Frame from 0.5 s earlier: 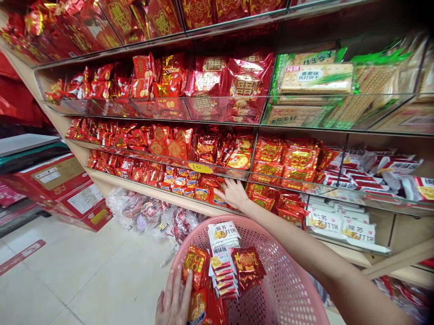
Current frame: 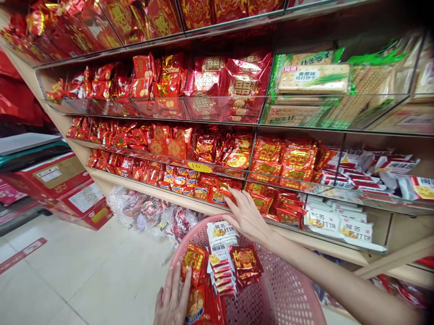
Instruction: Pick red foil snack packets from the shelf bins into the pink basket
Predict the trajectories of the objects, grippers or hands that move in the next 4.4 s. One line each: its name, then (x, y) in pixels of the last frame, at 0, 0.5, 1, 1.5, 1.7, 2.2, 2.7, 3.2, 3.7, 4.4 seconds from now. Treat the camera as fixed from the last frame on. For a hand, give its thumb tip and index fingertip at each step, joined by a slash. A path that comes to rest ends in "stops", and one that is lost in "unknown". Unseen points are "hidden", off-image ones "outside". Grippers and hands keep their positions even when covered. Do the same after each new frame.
red foil packet with round cracker picture: (228, 194) (225, 240) (200, 293) (175, 277) (177, 281) (191, 310) (195, 307) (197, 309) (200, 310) (196, 311)
left hand: outside/(189, 272) (191, 299)/(185, 266) (196, 270)/(193, 247) (169, 268)/(164, 252) (169, 272)/(166, 256) (185, 305)/(182, 284) (193, 324)/(188, 286) (190, 323)/(194, 292) outside/(190, 298) outside/(190, 292)
right hand: (224, 217)/(223, 198) (252, 233)/(233, 235) (228, 250)/(208, 278) (222, 264)/(208, 271) (211, 281)/(201, 279) outside/(196, 293) (207, 320)/(200, 294) outside/(202, 289) outside/(206, 287) outside/(208, 289)

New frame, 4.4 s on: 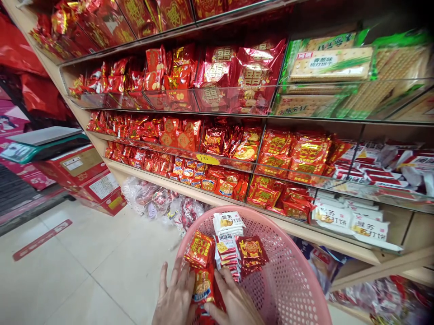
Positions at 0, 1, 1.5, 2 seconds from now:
left hand: (184, 299)/(196, 271) (189, 289)/(194, 261) (187, 253)/(183, 240) (184, 253)/(181, 241)
right hand: (210, 306)/(213, 269) (220, 293)/(225, 266) unknown

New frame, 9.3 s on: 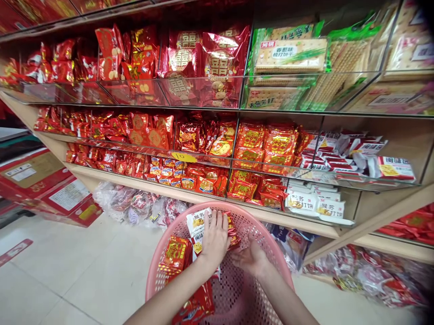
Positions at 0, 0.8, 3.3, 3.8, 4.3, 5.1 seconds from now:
small red packet with blue-white label: hidden hidden (172, 165) (167, 168) (161, 170) (232, 254)
left hand: (232, 234)/(226, 214) (174, 226)/(172, 212) (180, 166)/(174, 163) unknown

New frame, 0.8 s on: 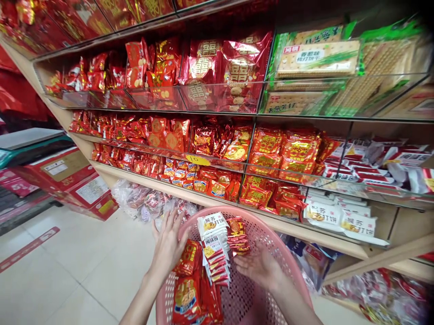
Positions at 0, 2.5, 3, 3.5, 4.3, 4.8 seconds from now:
small red packet with blue-white label: hidden (186, 167) (181, 169) (175, 171) (246, 262) (256, 268)
left hand: (186, 227)/(185, 213) (192, 168)/(187, 165) unknown

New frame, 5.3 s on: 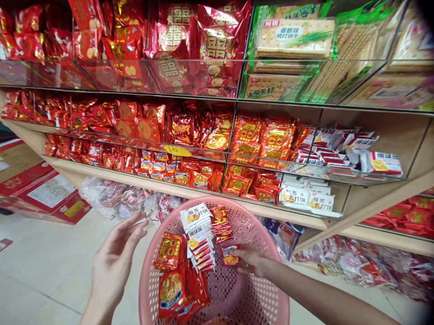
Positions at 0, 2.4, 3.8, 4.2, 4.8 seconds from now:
small red packet with blue-white label: hidden hidden (155, 166) (193, 240) (222, 289)
left hand: (142, 228)/(139, 215) (160, 160)/(162, 152) (152, 170)/(154, 165) (198, 247)/(197, 233) (227, 316)/(224, 255)

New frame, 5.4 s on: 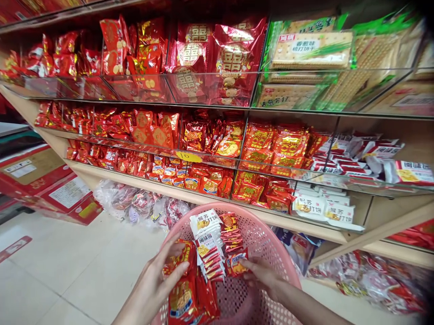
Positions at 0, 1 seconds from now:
left hand: (185, 262)/(182, 237) (184, 263)/(184, 246)
right hand: (239, 258)/(243, 262) (239, 268)/(239, 268)

